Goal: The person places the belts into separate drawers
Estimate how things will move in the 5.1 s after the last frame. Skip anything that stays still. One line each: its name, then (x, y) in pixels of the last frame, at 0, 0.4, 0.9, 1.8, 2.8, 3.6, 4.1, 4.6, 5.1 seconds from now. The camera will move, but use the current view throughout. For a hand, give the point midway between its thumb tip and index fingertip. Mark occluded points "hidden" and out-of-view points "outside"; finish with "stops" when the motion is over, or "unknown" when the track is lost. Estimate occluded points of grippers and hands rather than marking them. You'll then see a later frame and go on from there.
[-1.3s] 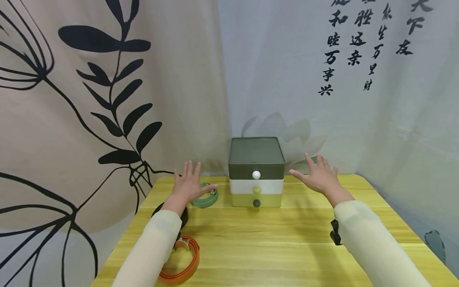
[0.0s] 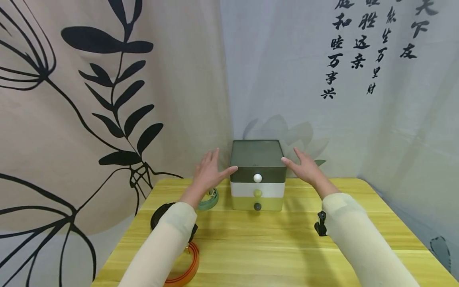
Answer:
left hand: (223, 157) (229, 156) (236, 157) (247, 171) (253, 177) (255, 177) (255, 177) (256, 178) (256, 181)
right hand: (285, 153) (283, 152) (280, 152) (276, 157) stops

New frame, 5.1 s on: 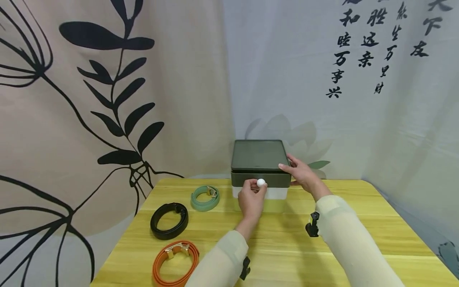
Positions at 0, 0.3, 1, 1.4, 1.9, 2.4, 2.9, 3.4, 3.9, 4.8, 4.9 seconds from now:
dark green drawer with white knob: (261, 179) (262, 181) (262, 187) (263, 191) (263, 194) stops
left hand: (258, 183) (258, 185) (260, 193) (261, 198) (261, 203) (262, 205) (260, 206) (254, 204) (244, 204) (212, 200) (207, 201)

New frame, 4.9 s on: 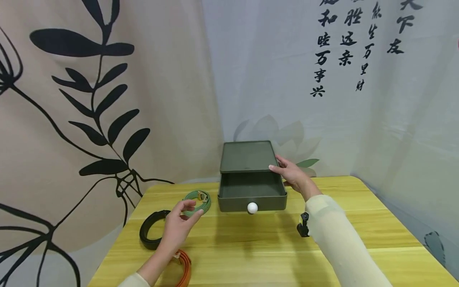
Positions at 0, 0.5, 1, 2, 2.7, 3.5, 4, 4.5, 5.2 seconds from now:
coiled orange belt: (170, 271) (170, 271) (170, 271) (170, 271) (168, 270) (174, 263) (176, 260) (176, 253) (176, 224)
left hand: (196, 206) (171, 219) (155, 243) (147, 271) (149, 275) (154, 276) (158, 269) (158, 263) (159, 235)

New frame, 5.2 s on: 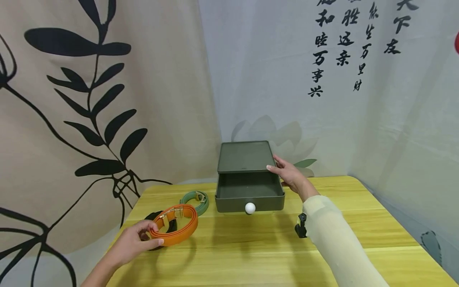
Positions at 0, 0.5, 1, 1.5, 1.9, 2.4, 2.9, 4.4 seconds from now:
coiled orange belt: (174, 225) (177, 206) (185, 192) (199, 180) (213, 177) (227, 180) (236, 181) (248, 186)
left hand: (156, 236) (160, 218) (167, 203) (180, 191) (194, 187) (209, 188) (218, 188) (230, 190)

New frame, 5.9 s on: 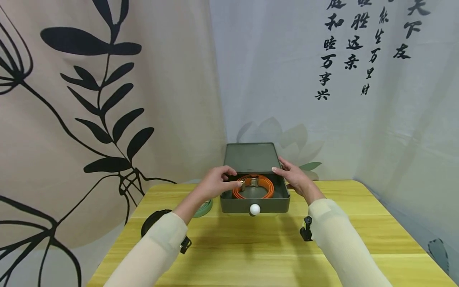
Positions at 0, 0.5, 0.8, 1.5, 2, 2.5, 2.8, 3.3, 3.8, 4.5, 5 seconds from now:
left hand: (235, 180) (230, 176) (229, 176) (233, 187) (238, 197) (242, 202) (243, 205) (249, 210) (251, 210) (252, 208) (252, 205)

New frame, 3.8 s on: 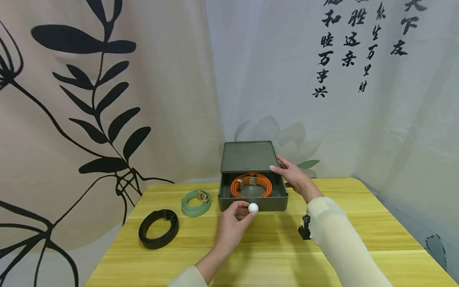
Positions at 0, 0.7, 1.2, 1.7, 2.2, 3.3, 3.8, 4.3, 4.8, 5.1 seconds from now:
dark green drawer with white knob: (253, 200) (253, 199) (253, 197) (252, 194) (252, 191) (251, 187) (251, 184) (250, 183) stops
left hand: (249, 209) (250, 207) (250, 204) (249, 201) (249, 198) (247, 192) (247, 189) (247, 187) stops

